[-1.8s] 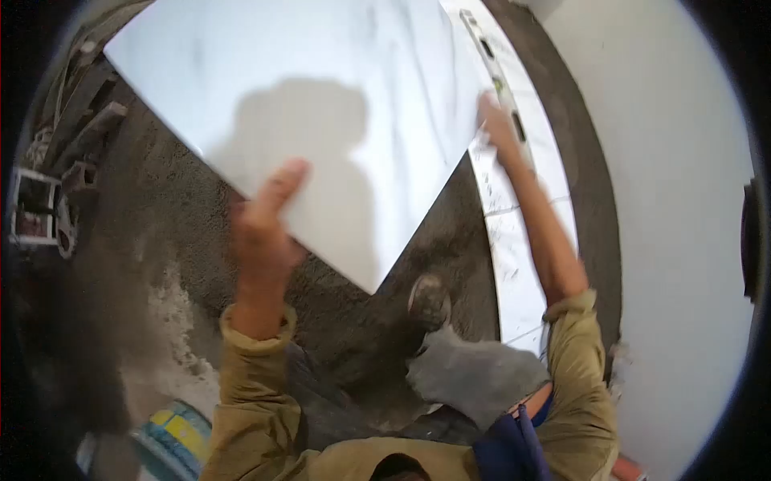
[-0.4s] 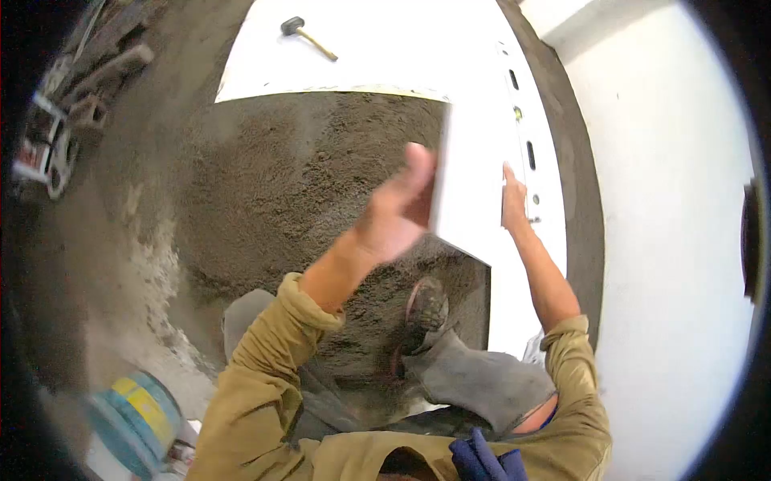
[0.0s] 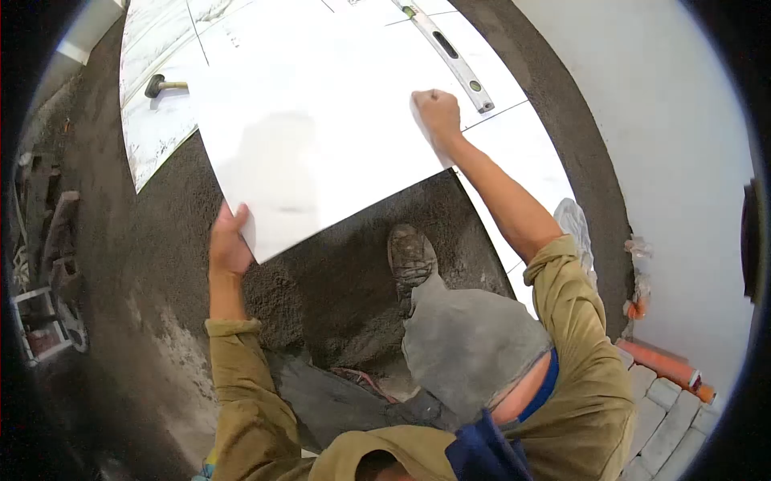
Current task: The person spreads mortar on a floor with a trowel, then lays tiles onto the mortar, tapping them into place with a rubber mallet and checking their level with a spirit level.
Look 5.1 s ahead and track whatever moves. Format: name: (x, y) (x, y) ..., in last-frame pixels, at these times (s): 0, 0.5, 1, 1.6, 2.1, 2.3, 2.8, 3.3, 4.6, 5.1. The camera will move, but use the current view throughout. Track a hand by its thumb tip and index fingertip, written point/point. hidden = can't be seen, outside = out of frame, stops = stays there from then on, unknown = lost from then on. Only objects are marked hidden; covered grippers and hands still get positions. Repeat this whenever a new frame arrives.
white marble-patterned tile: (307, 132) (327, 135) (331, 125) stops
left hand: (247, 206)/(248, 187) (274, 201)/(267, 196) (276, 186)/(269, 181) (272, 188)/(255, 173) (274, 187)/(257, 173) (275, 189)/(259, 175) (271, 188)/(254, 177) (285, 191)/(274, 185) (310, 133)/(274, 99) (302, 139)/(272, 109)
right hand: (417, 97)/(421, 110) (407, 102)/(411, 109) (403, 91)/(408, 97) (400, 91)/(406, 94) (402, 93)/(410, 95) (399, 93)/(410, 96) (416, 94)/(422, 93) (406, 103)/(412, 101) (249, 68)/(245, 67) (186, 84)/(187, 84)

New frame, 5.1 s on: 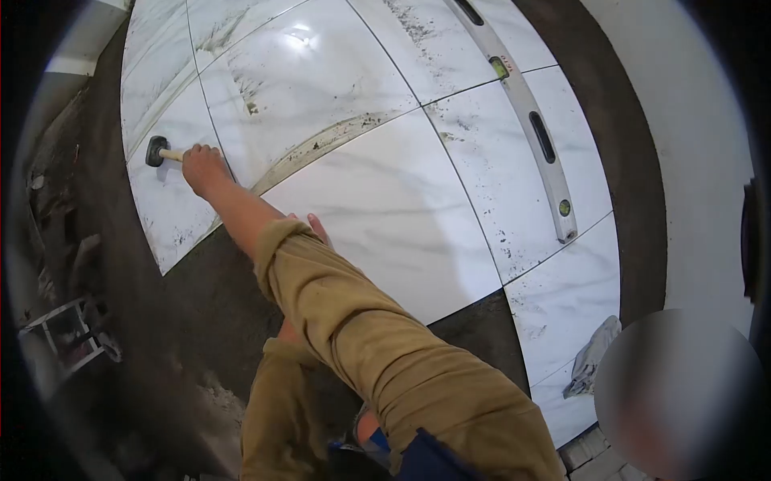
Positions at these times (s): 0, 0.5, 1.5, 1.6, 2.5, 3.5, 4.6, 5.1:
rubber mallet with wooden handle: (169, 154) (293, 208) (400, 228) (391, 204) (337, 216) (360, 218) (335, 217) (306, 211)
left hand: (344, 294)/(303, 243) (350, 268)/(307, 220) (359, 274)/(344, 224) (358, 278)/(343, 227) (355, 279)/(304, 233) (354, 261)/(314, 217) (353, 281)/(319, 237) (347, 276)/(321, 252)
right hand: (189, 171)/(191, 166) (330, 267)/(334, 261) (421, 269)/(427, 265) (411, 250)/(418, 246) (368, 256)/(376, 254) (381, 270)/(383, 262) (361, 254)/(369, 251) (341, 257)/(344, 246)

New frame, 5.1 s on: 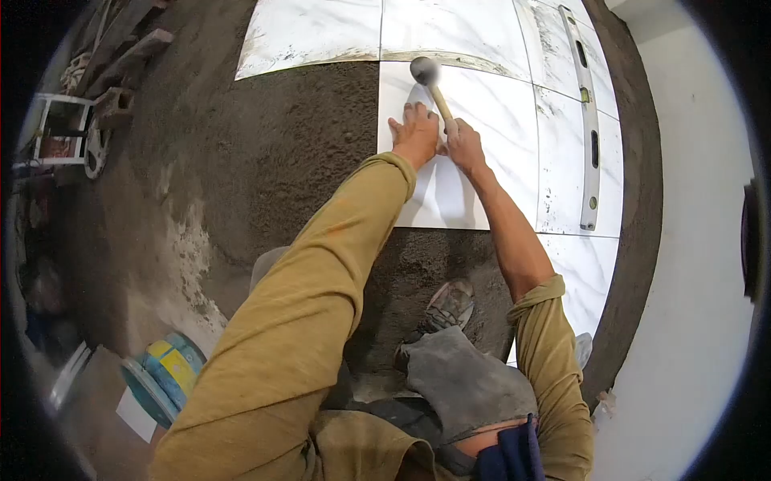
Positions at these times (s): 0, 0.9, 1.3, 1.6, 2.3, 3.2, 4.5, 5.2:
rubber mallet with wooden handle: (434, 89) (495, 187) (481, 208) (485, 207) (503, 209) (506, 161) (428, 99) (434, 100)
left hand: (439, 149)/(432, 119) (451, 170)/(455, 120) (451, 169)/(454, 119) unknown
right hand: (441, 134)/(447, 128) (489, 222)/(486, 223) (481, 245)/(476, 255) (485, 246)/(475, 258) (497, 244)/(486, 254) (505, 195)/(497, 205) (442, 138)/(447, 139) (443, 144)/(449, 142)

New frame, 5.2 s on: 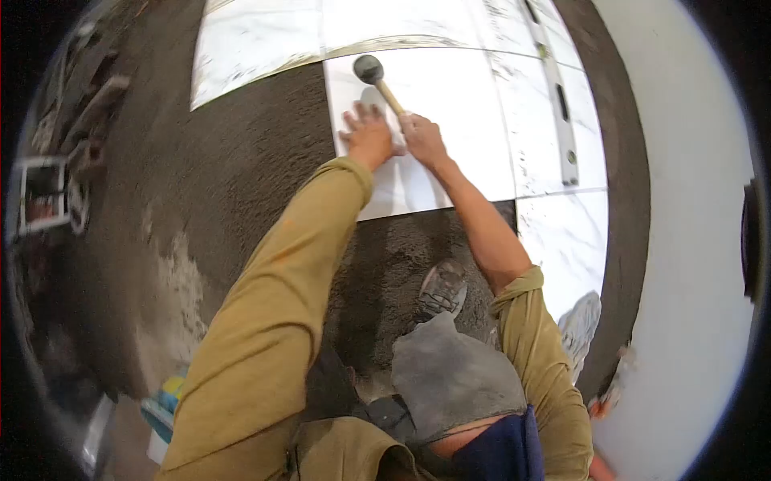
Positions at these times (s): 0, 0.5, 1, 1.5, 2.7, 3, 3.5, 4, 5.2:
rubber mallet with wooden handle: (381, 85) (442, 85) (467, 161) (478, 171) (467, 201) (435, 182) (449, 174) (472, 178) (390, 94)
left hand: (401, 151)/(376, 105) (403, 154)/(397, 106) (401, 152)/(398, 107) (400, 152)/(395, 106) (389, 155)/(395, 104) (380, 153)/(393, 105) (380, 155)/(394, 105) (380, 155)/(395, 105) (378, 155)/(365, 105)
right hand: (399, 127)/(405, 124) (444, 114)/(445, 123) (470, 195)/(465, 205) (480, 209)/(474, 221) (470, 250)/(468, 266) (439, 213)/(436, 234) (450, 208)/(440, 226) (469, 208)/(461, 222) (402, 133)/(402, 140)

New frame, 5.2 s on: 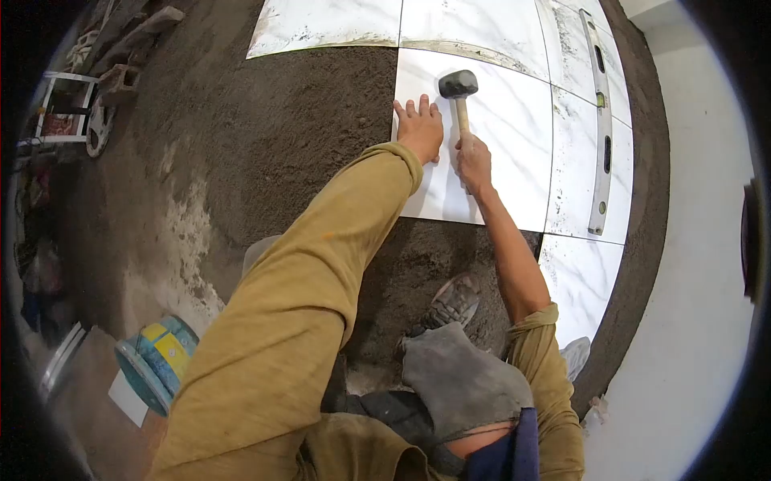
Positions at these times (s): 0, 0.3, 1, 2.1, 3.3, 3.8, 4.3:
rubber mallet with wooden handle: (460, 101) (492, 100) (466, 107) (450, 100) (497, 180) (487, 206) (519, 192)
left hand: (432, 156)/(432, 104) (434, 158)/(434, 104) (418, 160)/(415, 106) (413, 158)/(408, 109) (425, 159)/(453, 124) (433, 157)/(459, 124) (456, 162)/(464, 123)
right hand: (461, 142)/(460, 148) (485, 129)/(474, 143) (468, 137)/(465, 153) (450, 138)/(448, 148) (490, 219)/(482, 221) (483, 241)/(476, 249) (513, 224)/(504, 224)

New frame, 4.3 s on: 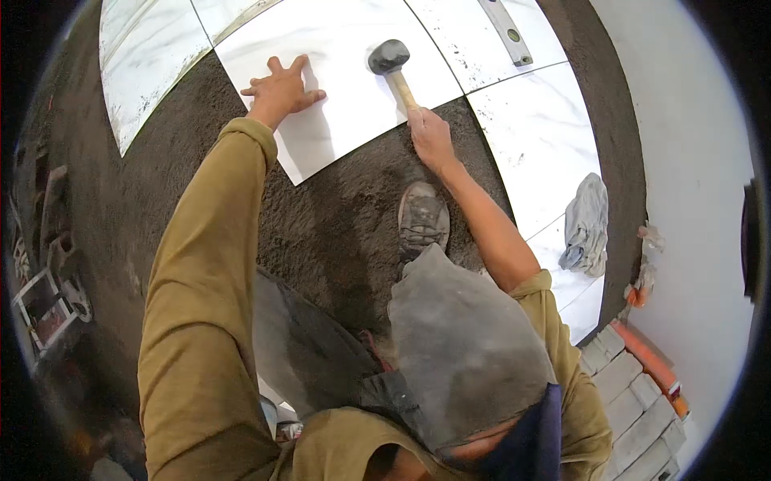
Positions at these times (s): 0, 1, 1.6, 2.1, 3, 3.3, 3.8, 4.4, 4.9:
rubber mallet with wooden handle: (396, 75) (404, 78) (401, 76) (381, 92) (354, 32) (352, 22) (325, 28) (312, 33) (350, 46)
left hand: (319, 95)/(302, 58) (321, 90)/(301, 58) (334, 127)/(310, 100) (347, 133)/(321, 102) (306, 63)/(280, 41) (304, 63)/(279, 39) (301, 63)/(273, 40) (303, 65)/(273, 43) (287, 98)/(283, 45)
right hand: (413, 108)/(410, 115) (416, 111)/(423, 117) (421, 105)/(429, 113) (414, 123)/(421, 122) (381, 58)/(390, 65) (374, 47)/(383, 54) (348, 52)/(357, 60) (336, 57)/(342, 61) (368, 77)/(373, 81)

